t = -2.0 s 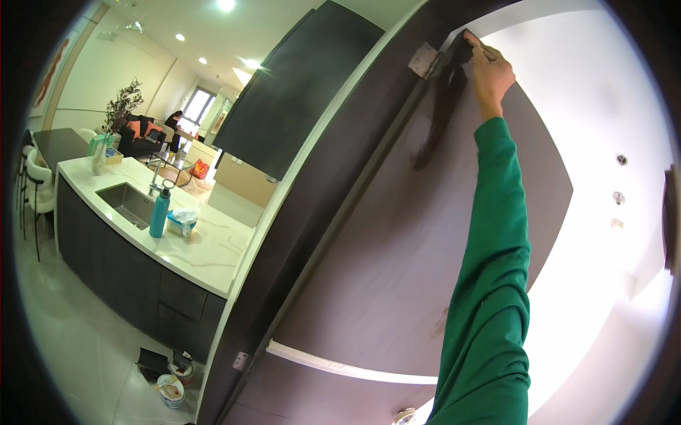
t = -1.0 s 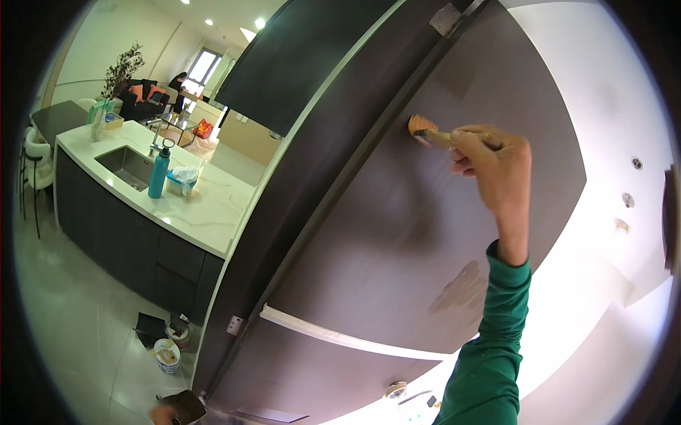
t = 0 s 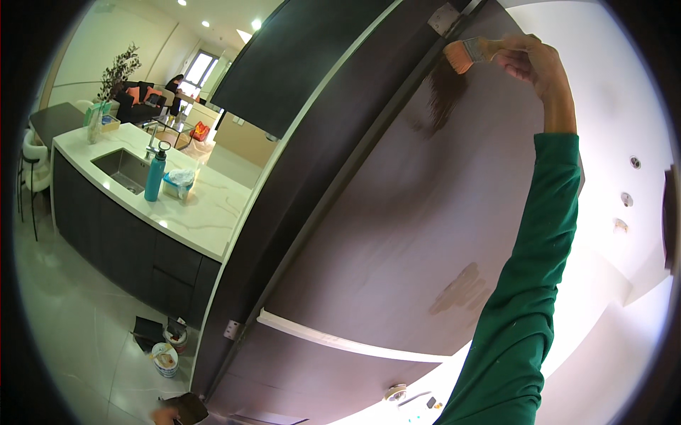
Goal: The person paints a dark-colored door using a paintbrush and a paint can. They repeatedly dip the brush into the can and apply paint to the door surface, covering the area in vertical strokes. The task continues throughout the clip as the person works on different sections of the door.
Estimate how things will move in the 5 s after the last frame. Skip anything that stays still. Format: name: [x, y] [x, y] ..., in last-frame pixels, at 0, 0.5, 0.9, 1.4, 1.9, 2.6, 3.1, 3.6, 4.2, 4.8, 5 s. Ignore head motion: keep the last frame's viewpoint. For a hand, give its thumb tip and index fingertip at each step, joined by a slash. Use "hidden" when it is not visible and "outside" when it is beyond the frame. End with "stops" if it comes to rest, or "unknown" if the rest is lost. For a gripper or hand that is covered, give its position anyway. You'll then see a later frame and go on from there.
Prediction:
wooden paintbrush with orange bristles: [481, 49] [532, 32] [458, 102] [350, 367] [274, 424] outside outside outside [410, 345] [313, 212] [261, 275]
cut-open metal paint can: [185, 409] [182, 411] [185, 414] [210, 419] outside outside outside outside [225, 417] [186, 399] [175, 393]
left hand: [169, 407]/[175, 416] [168, 411]/[170, 419] [170, 413]/[174, 421] [186, 422]/outside outside outside outside outside outside/[190, 418] [167, 404]/[167, 398] [153, 398]/[154, 392]
right hand: [511, 35]/[505, 40] [541, 38]/[540, 36] [462, 109]/[467, 103] [393, 369]/[379, 357] outside/[274, 418] outside outside outside [444, 376]/[439, 353] [328, 248]/[318, 226] [282, 309]/[268, 290]

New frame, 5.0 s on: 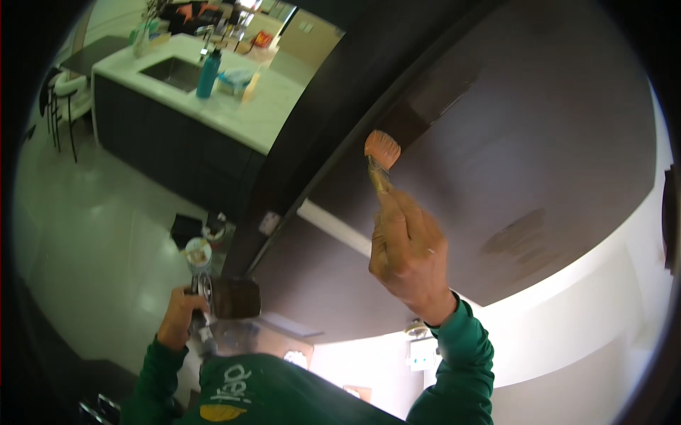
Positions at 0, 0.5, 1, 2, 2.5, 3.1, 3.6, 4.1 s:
wooden paintbrush with orange bristles: [379, 175] [368, 224] [366, 212] [430, 152] [512, 94] [591, 50] [456, 151] [330, 290]
left hand: [202, 305]/[204, 298] [216, 310]/[220, 303] [218, 311]/[221, 303] [216, 308]/[217, 304] [216, 307]/[215, 303] [216, 303]/[215, 300] [212, 305]/[212, 301] [214, 308]/[215, 301]
right hand: [390, 215]/[387, 192] [390, 228]/[388, 217] [390, 216]/[386, 205] [465, 154]/[459, 142] [555, 97]/[546, 89] [627, 72]/[623, 64] [459, 184]/[467, 162] [355, 302]/[356, 287]

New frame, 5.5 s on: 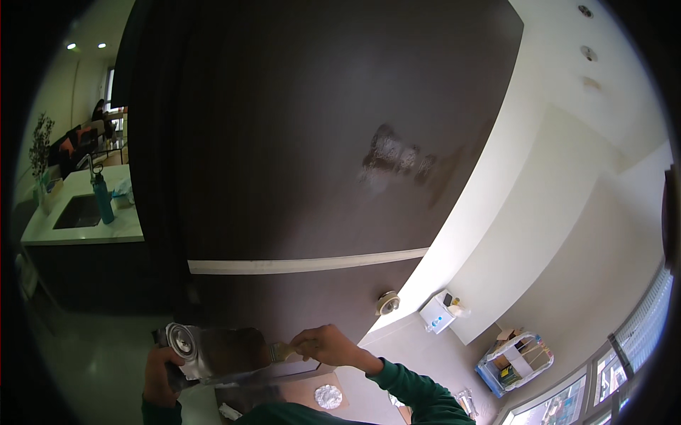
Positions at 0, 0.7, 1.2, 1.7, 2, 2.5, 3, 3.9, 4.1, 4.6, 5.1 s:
wooden paintbrush with orange bristles: [285, 350] [308, 253] [263, 57] [256, 181] [257, 256] [245, 241] [258, 209] outside outside [304, 55] [264, 247]
cut-open metal paint can: [216, 353] [212, 357] [216, 360] [205, 355] [207, 357] [209, 357] [208, 358] [210, 363] [207, 361] [208, 364] [213, 364]
left hand: [171, 356]/[178, 350] [181, 359]/[180, 355] [196, 372]/[191, 359] [185, 365]/[182, 353] [186, 365]/[187, 361] [188, 368]/[191, 362] [190, 369]/[186, 359] [190, 363]/[188, 361] [188, 366]/[184, 354] [190, 378]/[189, 375] [194, 368]/[192, 362]
right hand: [300, 347]/[294, 343] [349, 277]/[342, 260] [285, 79]/[285, 61] [271, 211]/[264, 187] [274, 271]/[268, 256] [262, 237]/[260, 235] [279, 198]/[279, 201] outside outside [313, 75]/[314, 64] [277, 273]/[269, 255]

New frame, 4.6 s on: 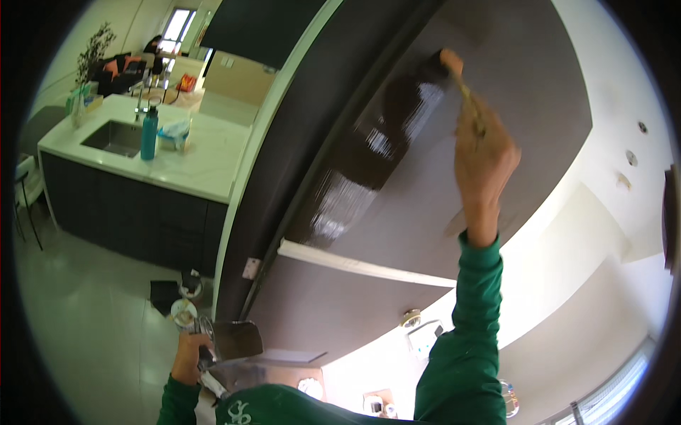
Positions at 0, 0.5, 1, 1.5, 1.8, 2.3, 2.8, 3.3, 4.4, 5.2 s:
wooden paintbrush with orange bristles: [463, 87] [351, 249] [361, 258] [327, 240] [330, 249] [392, 165] [484, 36] [556, 10] [310, 343] [357, 351]
cut-open metal paint can: [231, 341] [236, 343] [236, 343] [235, 340] [235, 339] [234, 342] [237, 344] [229, 339] [262, 346] [349, 358]
left hand: [207, 351]/[207, 347] [215, 342]/[214, 335] [214, 346]/[215, 343] [215, 346]/[217, 340] [214, 347]/[216, 340] [213, 345]/[214, 342] [215, 339]/[216, 339] [208, 336]/[206, 334] [232, 346]/[237, 339] [324, 362]/[329, 347]
right hand: [466, 110]/[469, 100] [355, 277]/[355, 259] [392, 257]/[387, 252] [346, 240]/[344, 237] [354, 248]/[351, 244] [427, 160]/[420, 158] [528, 35]/[518, 41] [571, 39]/[566, 34] [328, 345]/[319, 340] [307, 361]/[308, 358]

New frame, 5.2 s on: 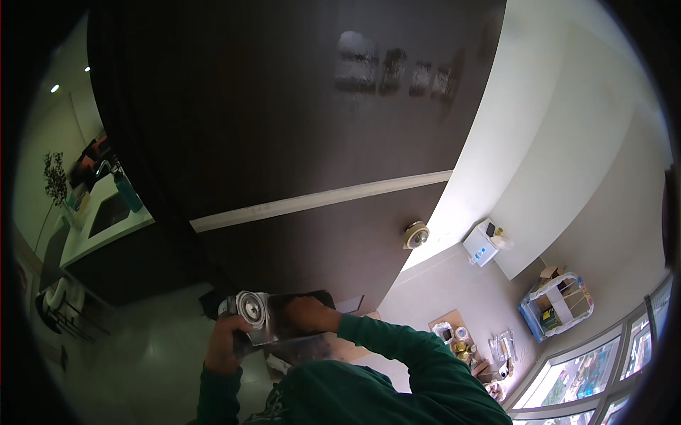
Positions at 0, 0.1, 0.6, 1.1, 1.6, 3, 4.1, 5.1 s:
wooden paintbrush with orange bristles: [300, 305] [307, 305] [341, 301] [357, 290] [372, 286] hidden hidden hidden
cut-open metal paint can: [279, 317] [284, 317] [295, 318] [291, 314] [280, 304] [220, 313] [209, 296] hidden
left hand: [244, 326]/[251, 309] [250, 327]/[257, 311] [269, 338]/[265, 331] [256, 331]/[260, 334] [251, 328]/[242, 322] [200, 318]/[199, 314] [185, 302]/[190, 315] unknown
right hand: [295, 321]/[298, 317] [294, 321]/[299, 318] [345, 302]/[342, 295] [380, 287]/[374, 275] [396, 283]/[389, 274] unknown

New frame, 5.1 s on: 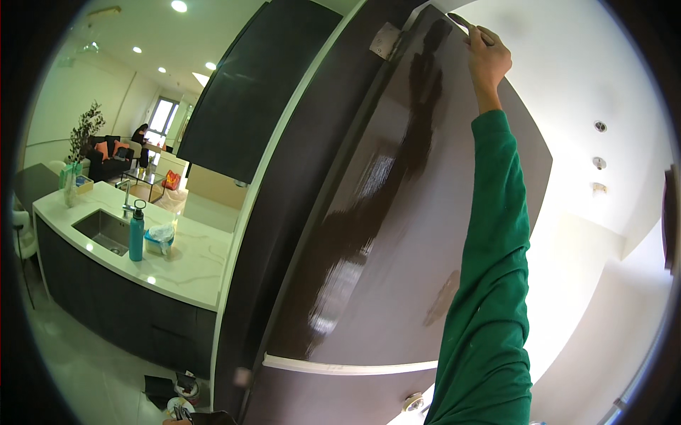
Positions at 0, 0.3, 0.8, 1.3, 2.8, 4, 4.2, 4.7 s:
wooden paintbrush with orange bristles: [467, 25] [454, 33] [438, 109] [457, 80] [453, 156] [486, 55] [487, 42] [499, 44]
cut-open metal paint can: hidden hidden outside [219, 420] outside [240, 420] [239, 417] [227, 421]
right hand: [474, 29]/[477, 29] [465, 36]/[467, 39] [460, 104]/[458, 116] [484, 63]/[480, 71] [475, 151]/[471, 160] [502, 46]/[503, 51] [501, 35]/[505, 42] [508, 42]/[509, 47]

